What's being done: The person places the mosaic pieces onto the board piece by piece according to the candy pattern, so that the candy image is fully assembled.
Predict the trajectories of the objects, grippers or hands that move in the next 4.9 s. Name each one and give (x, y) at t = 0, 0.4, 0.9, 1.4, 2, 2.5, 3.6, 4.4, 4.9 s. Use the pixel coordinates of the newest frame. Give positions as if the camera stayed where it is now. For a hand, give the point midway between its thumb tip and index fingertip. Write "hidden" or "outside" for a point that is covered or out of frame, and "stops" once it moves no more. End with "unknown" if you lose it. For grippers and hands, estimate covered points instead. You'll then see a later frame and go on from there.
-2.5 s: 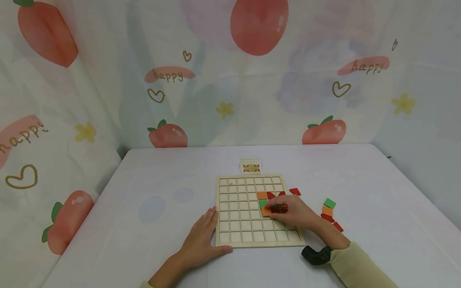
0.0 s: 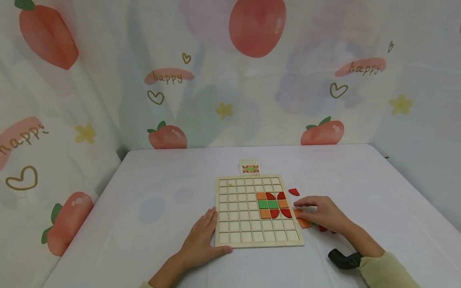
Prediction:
orange square tile: (299, 214) (298, 212) (299, 211) (300, 210) (297, 205) (279, 199) (253, 196) stops
right hand: (302, 210) (300, 210) (301, 208) (305, 208) (303, 204) (285, 198) (260, 195) (258, 196) (263, 194)

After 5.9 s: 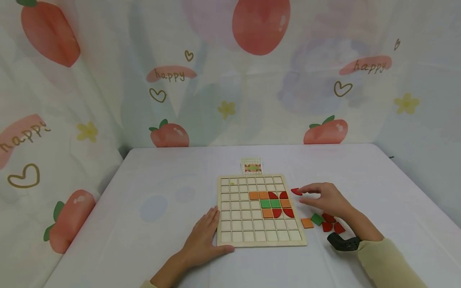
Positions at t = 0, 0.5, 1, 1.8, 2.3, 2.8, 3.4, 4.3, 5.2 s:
green square tile: (332, 203) (332, 203) (332, 203) (332, 202) (334, 202) (319, 197) (297, 195) (273, 193) (258, 201)
right hand: (305, 196) (319, 196) (331, 199) (337, 200) (340, 203) (327, 195) (305, 193) (281, 193) (265, 201)

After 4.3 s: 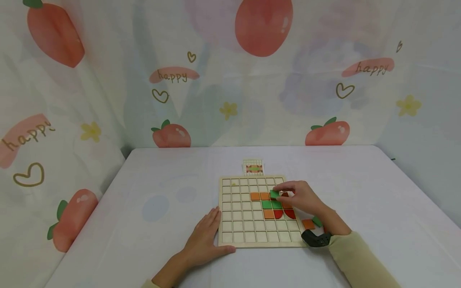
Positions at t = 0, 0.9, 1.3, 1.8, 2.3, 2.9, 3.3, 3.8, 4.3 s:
green square tile: (274, 194) (260, 201) (257, 203) stops
right hand: (282, 194) (266, 202) (264, 204) (264, 205) (264, 205) (280, 203) (293, 205) (306, 211) (314, 218)

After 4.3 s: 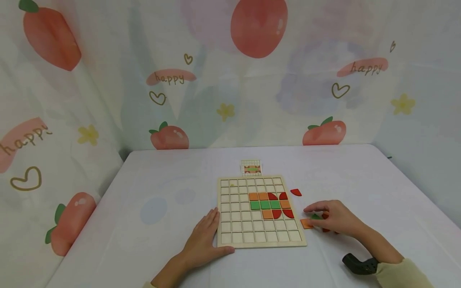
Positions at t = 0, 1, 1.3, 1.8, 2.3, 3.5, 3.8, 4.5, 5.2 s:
orange square tile: (307, 223) (305, 221) (299, 216) (286, 212) (270, 213) (256, 214) stops
right hand: (312, 216) (312, 220) (306, 214) (293, 212) (278, 213) (264, 214) (264, 214) (276, 202) (295, 190)

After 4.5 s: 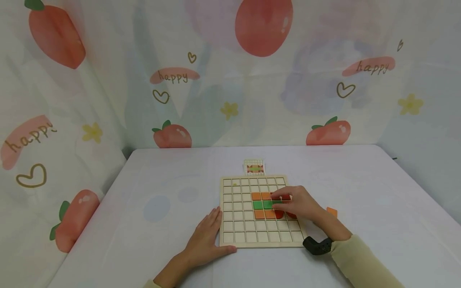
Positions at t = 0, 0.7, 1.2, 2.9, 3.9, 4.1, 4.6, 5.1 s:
red quarter-circle tile: (299, 192) (299, 192) (297, 190) (302, 195) (287, 190) (278, 191) (261, 192) (250, 195)
right hand: (279, 202) (298, 190) (303, 189) (308, 194) (294, 190) (287, 191) (269, 191) (257, 194)

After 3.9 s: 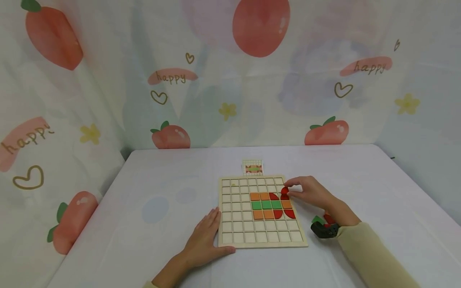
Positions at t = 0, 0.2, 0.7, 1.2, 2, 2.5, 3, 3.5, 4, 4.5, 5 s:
red quarter-circle tile: (285, 190) (277, 191) (260, 192) (248, 196) stops
right hand: (293, 190) (285, 191) (268, 192) (256, 194) (254, 196) (254, 196) (259, 194) (283, 195) (303, 204) (319, 216) (325, 223)

